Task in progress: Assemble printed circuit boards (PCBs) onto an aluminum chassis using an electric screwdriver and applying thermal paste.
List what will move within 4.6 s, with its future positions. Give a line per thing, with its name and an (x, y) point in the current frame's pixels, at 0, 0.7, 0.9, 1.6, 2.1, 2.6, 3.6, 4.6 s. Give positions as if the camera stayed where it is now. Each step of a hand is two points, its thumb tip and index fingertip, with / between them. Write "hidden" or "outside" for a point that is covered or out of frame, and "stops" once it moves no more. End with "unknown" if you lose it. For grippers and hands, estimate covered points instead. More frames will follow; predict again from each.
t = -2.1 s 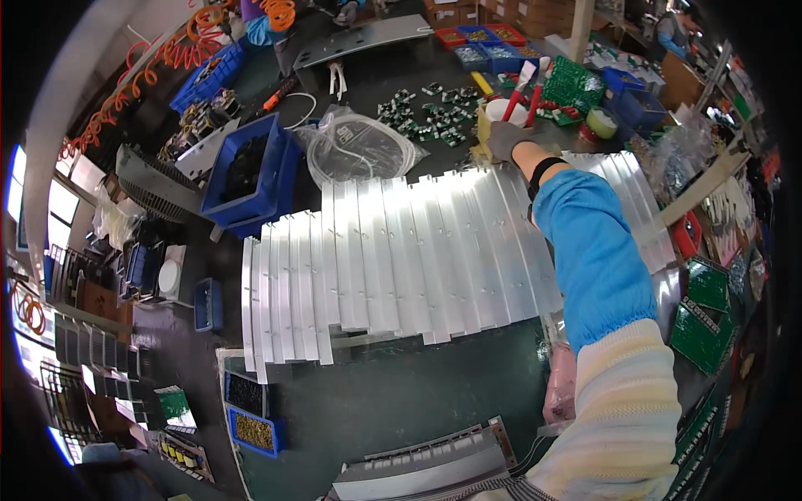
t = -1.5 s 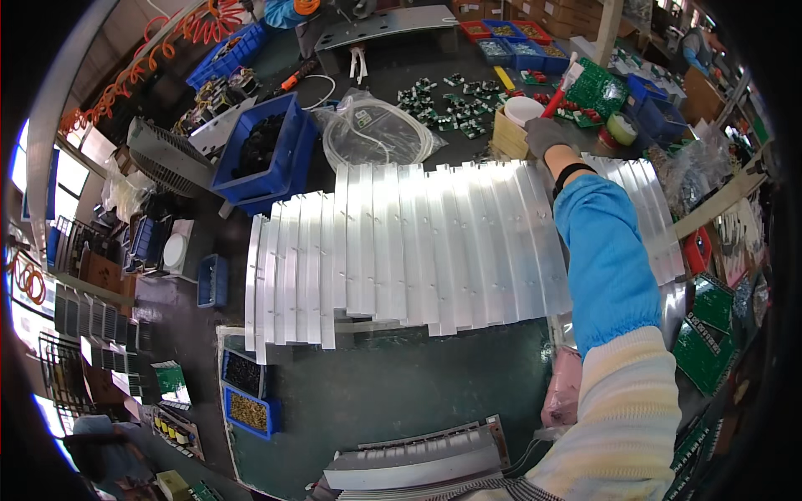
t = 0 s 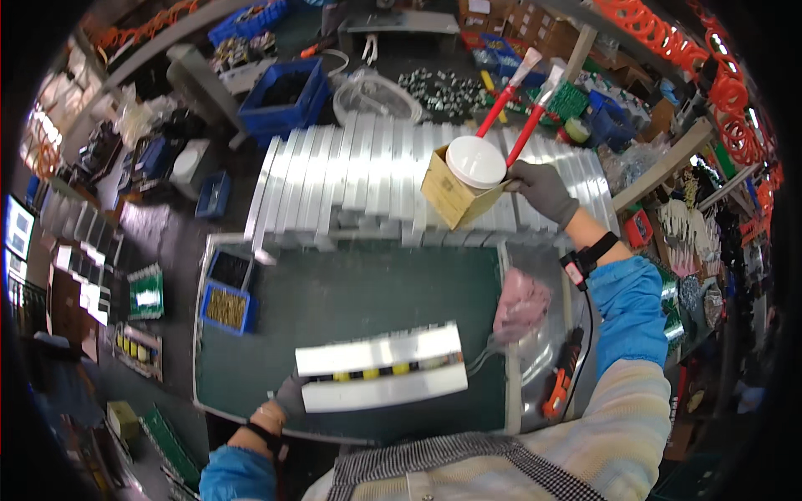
small cardboard box with paste tub: (461, 190) (457, 262) (458, 266) (455, 279) (455, 279) (457, 288) (459, 280) (454, 286)
round white lid: (476, 160) (467, 238) (469, 242) (459, 245) (451, 242) (450, 247) (457, 245) (452, 264)
red-handled brush: (530, 124) (510, 202) (507, 204) (508, 218) stops
red-handled brush: (499, 105) (480, 182) (475, 187) (469, 208) stops
circuit board with aluminum heat sinks: (381, 371) (381, 344) (381, 343) (390, 336) (388, 366) stops
left hand: (322, 394)/(323, 374) (322, 399)/(315, 347) (323, 398)/(315, 346) (326, 390)/(316, 340) (286, 391)/(278, 328) (430, 277)/(429, 214) (436, 281)/(445, 224) (439, 285)/(451, 242)
right hand: (507, 185)/(505, 174) (500, 245)/(492, 239) (501, 246)/(497, 237) (452, 264)/(476, 219) (447, 256)/(456, 239) (443, 269)/(466, 231) (450, 275)/(469, 237) (471, 286)/(456, 237)

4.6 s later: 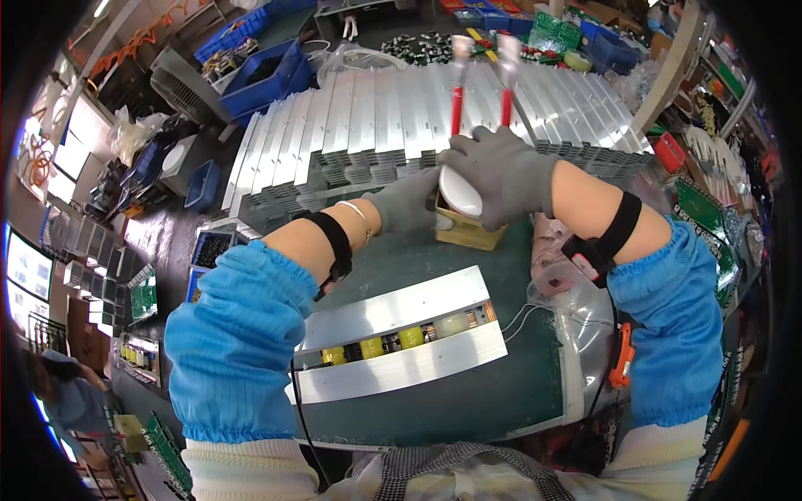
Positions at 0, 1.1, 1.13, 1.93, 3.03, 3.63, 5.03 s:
round white lid: (459, 190) (559, 117) stops
red-handled brush: (506, 96) (506, 96) (506, 96) (527, 108) (524, 204) (521, 220) (528, 393)
circuit board with aluminum heat sinks: (395, 339) (395, 339) (395, 339) (381, 343) (385, 343) (380, 343) (379, 365)
left hand: (450, 227)/(457, 176) (316, 269)/(321, 181) (284, 288)/(289, 191) (329, 401)/(311, 334) (326, 409)/(318, 340) (322, 406)/(321, 332) (327, 413)/(322, 336)
right hand: (489, 217)/(459, 160) (559, 123)/(570, 96) (561, 120)/(572, 92) (524, 149)/(512, 109) (503, 199)/(500, 186) (502, 205)/(496, 187) (515, 353)/(528, 336)

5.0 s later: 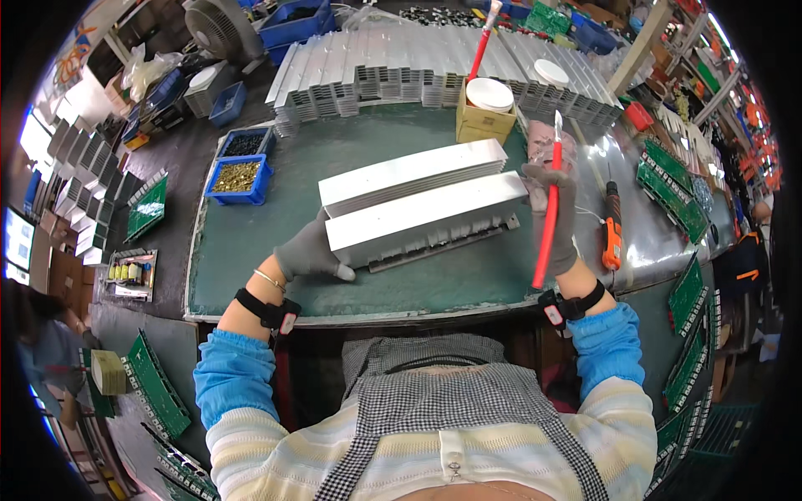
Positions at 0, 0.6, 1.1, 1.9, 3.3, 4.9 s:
red-handled brush: (551, 200) (589, 112) (478, 92) (481, 96) (524, 111) (493, 117)
circuit board with aluminum heat sinks: (420, 207) (416, 182) (413, 180) (412, 183) (418, 187) (410, 190)
left hand: (356, 277)/(356, 203) (323, 215)/(339, 238) (332, 211)/(344, 236) (333, 213)/(344, 235) (327, 219)/(343, 238) (329, 222)/(345, 239)
right hand: (531, 192)/(540, 176) (575, 114)/(536, 79) (353, 147)/(367, 133) (363, 152)/(376, 139) (428, 131)/(438, 119) (377, 149)/(388, 141)

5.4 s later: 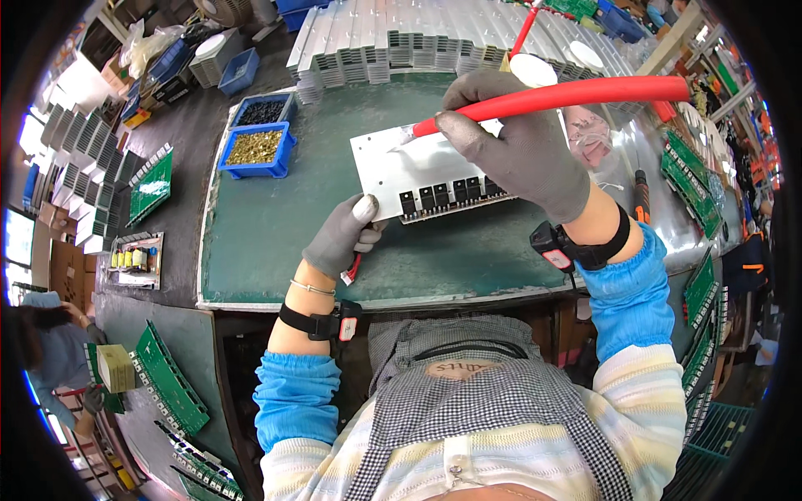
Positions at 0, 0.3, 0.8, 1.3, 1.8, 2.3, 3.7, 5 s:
red-handled brush: (545, 98) (590, 106) (599, 123) (623, 146) (657, 101) (574, 92) (645, 140) (663, 154)
circuit board with aluminum heat sinks: (451, 165) (454, 163) (452, 171) (449, 174) (466, 178) stops
left hand: (372, 197)/(382, 217) (368, 196)/(384, 214) (366, 201)/(381, 215) (361, 205)/(377, 221) (361, 218)/(382, 213) (359, 214)/(378, 209) (361, 212)/(380, 216) (359, 219)/(374, 211)
right hand: (453, 124)/(458, 118) (520, 115)/(526, 106) (525, 129)/(533, 118) (545, 139)/(553, 127) (615, 87)/(616, 78) (555, 84)/(554, 74) (587, 131)/(592, 124) (618, 141)/(621, 137)

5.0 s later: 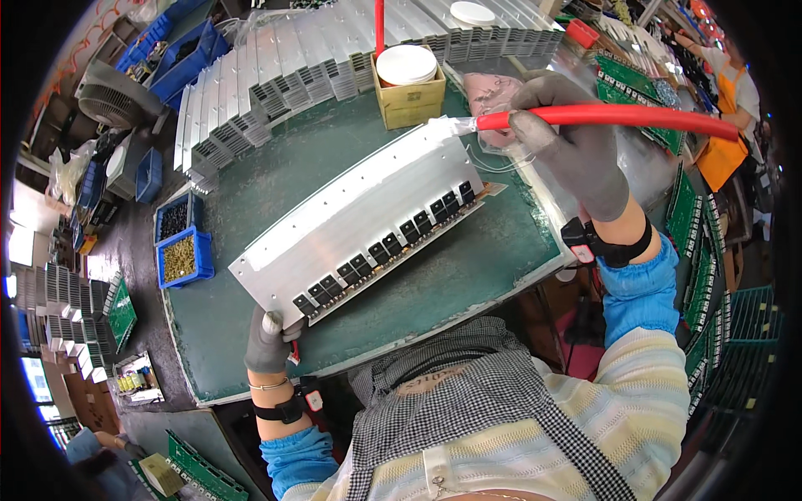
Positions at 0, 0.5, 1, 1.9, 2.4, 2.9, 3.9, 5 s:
red-handled brush: (583, 115) (587, 115) (600, 148) (463, 77) (504, 32) (327, 230) (387, 219) (434, 187)
circuit board with aluminum heat sinks: (363, 222) (363, 223) (369, 233) (392, 264) (399, 271) (421, 289) (420, 294) (408, 304)
left hand: (267, 318)/(295, 285) (270, 321)/(293, 286) (279, 330)/(295, 286) (331, 353)/(315, 293) (324, 327)/(282, 268) (330, 337)/(315, 305) (332, 346)/(323, 313) (329, 344)/(284, 314)
right hand: (513, 124)/(517, 115) (515, 122)/(522, 116) (542, 142)/(543, 134) (436, 72)/(429, 60) (482, 50)/(459, 18) (306, 257)/(322, 248) (369, 256)/(381, 244) (414, 227)/(425, 213)

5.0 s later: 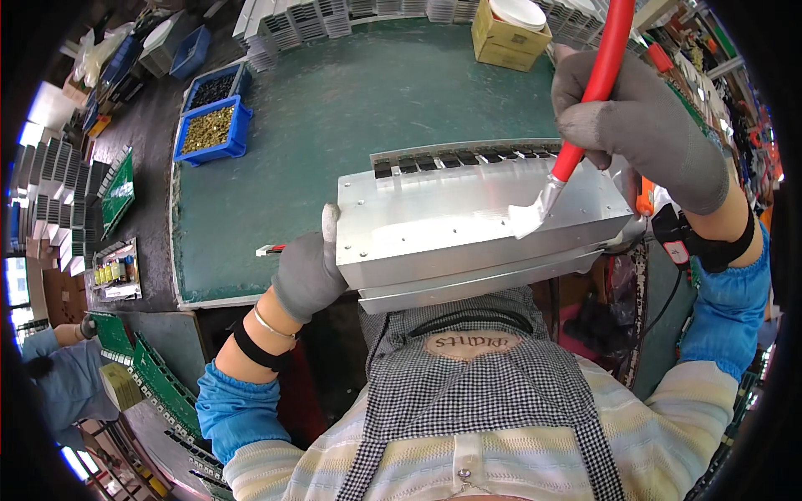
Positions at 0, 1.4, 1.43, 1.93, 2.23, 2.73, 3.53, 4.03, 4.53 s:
red-handled brush: (594, 95) (663, 21) (648, 17) (569, 49) (655, 56) (589, 69) (645, 94) (589, 77) (642, 101)
left hand: (365, 254)/(339, 199) (358, 266)/(365, 232) (357, 266)/(362, 232) (352, 262)/(356, 234) (355, 260)/(361, 229) (356, 258)/(365, 227) (352, 260)/(365, 232) (351, 264)/(361, 234) (355, 269)/(359, 236)
right hand: (567, 122)/(570, 118) (606, 14)/(596, 8) (591, 7)/(583, 2) (544, 29)/(537, 17) (613, 34)/(600, 12) (563, 74)/(553, 87) (630, 104)/(625, 114) (563, 99)/(552, 110) (628, 114)/(627, 126)

